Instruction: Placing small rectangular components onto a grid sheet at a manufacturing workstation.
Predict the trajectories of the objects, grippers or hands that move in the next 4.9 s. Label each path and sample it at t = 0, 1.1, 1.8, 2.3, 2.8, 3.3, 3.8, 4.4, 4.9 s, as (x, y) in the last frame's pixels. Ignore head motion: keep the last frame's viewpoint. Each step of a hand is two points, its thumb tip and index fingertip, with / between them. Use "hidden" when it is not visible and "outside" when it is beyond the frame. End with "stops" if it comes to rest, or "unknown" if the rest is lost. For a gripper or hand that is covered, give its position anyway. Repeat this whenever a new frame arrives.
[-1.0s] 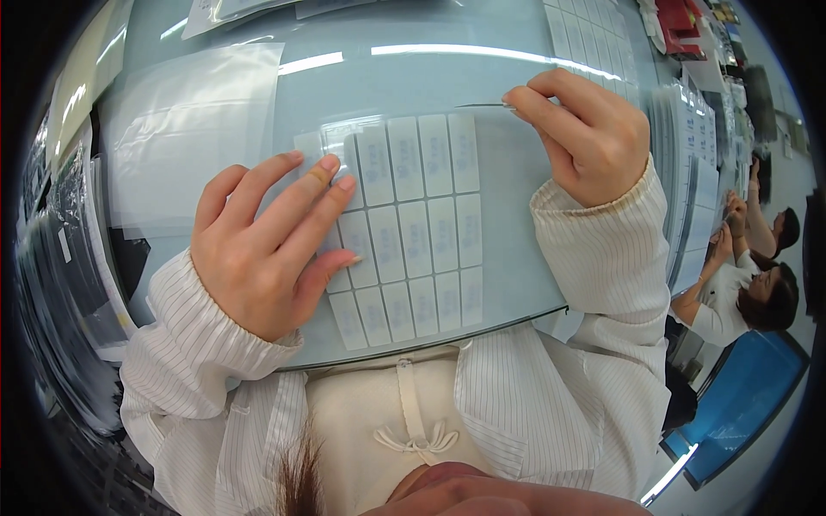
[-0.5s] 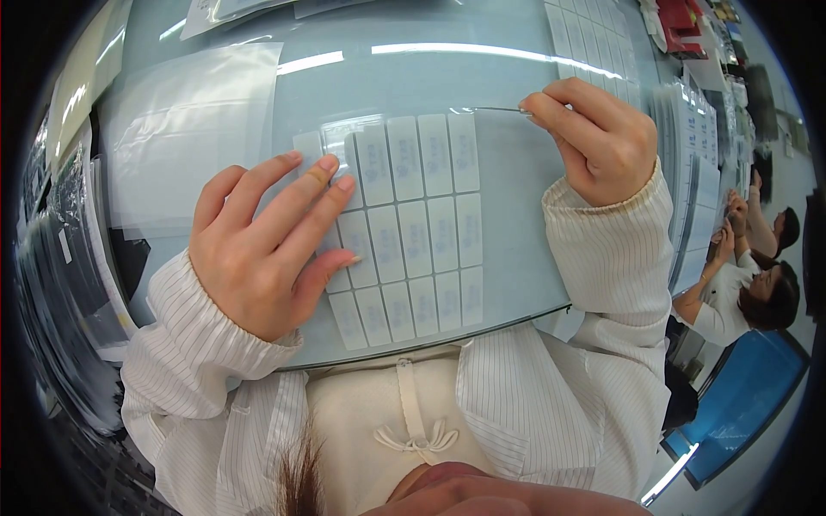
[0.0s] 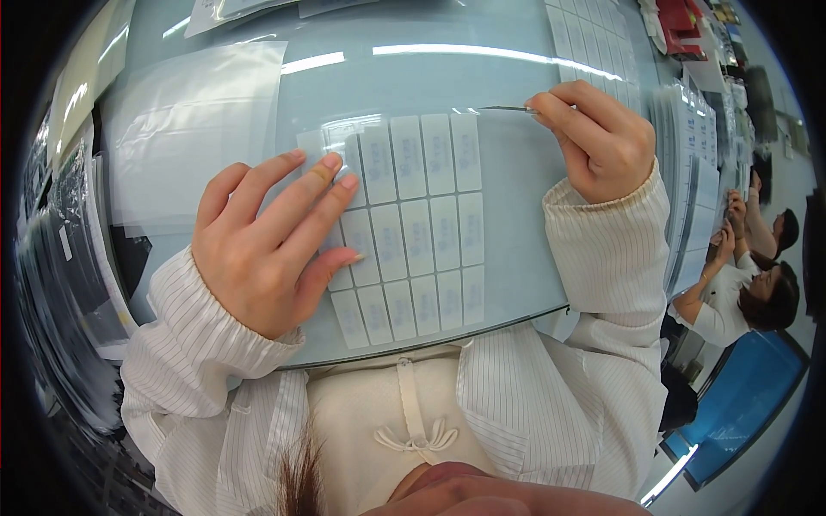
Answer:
small white-handled knife: (524, 110) (491, 143) (486, 110) (490, 146) (490, 233) (488, 308) (583, 192) (596, 204) (596, 204)
left hand: (335, 248)/(341, 181) (422, 166)/(465, 110) (441, 146)/(465, 85) (442, 136)/(468, 76) (446, 134)/(469, 84) (432, 132)/(449, 66) (436, 95)/(461, 41) (446, 28)/(460, 24) (506, 304)/(530, 316)
right hand: (552, 108)/(543, 103) (489, 162)/(493, 131) (481, 140)/(487, 117) (495, 173)/(497, 152) (497, 258)/(495, 238) (499, 327)/(496, 306) (570, 207)/(588, 187) (413, 281)/(419, 254) (503, 263)/(543, 235)

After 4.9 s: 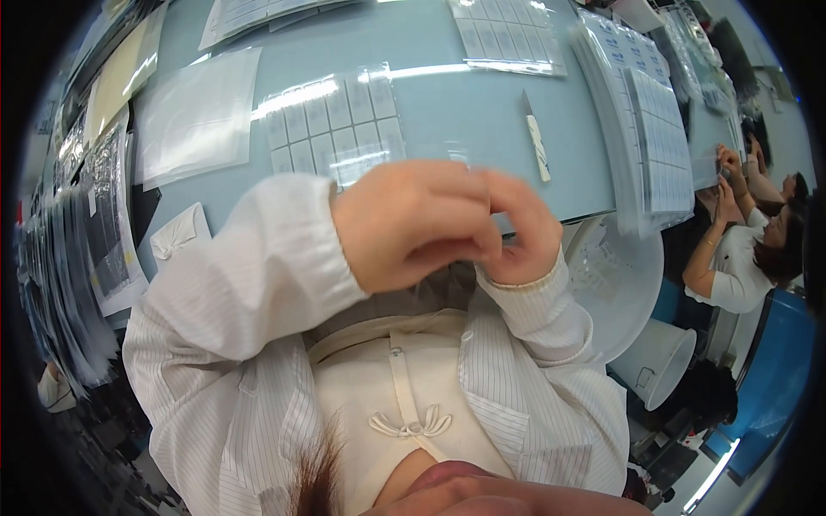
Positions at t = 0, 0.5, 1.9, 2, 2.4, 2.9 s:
clear sheet with grid of white rectangular labels: (336, 139) (345, 163) (483, 65) (538, 31) (526, 13) (497, 21)
left hand: (466, 236)/(489, 237) (341, 249)/(346, 174) (340, 273)/(299, 190) (339, 269)/(304, 189) (336, 261)/(309, 194) (337, 262)/(313, 196)
right hand: (468, 215)/(492, 171) (599, 285)/(603, 268) (594, 37)/(593, 19) outside outside (457, 17)/outside

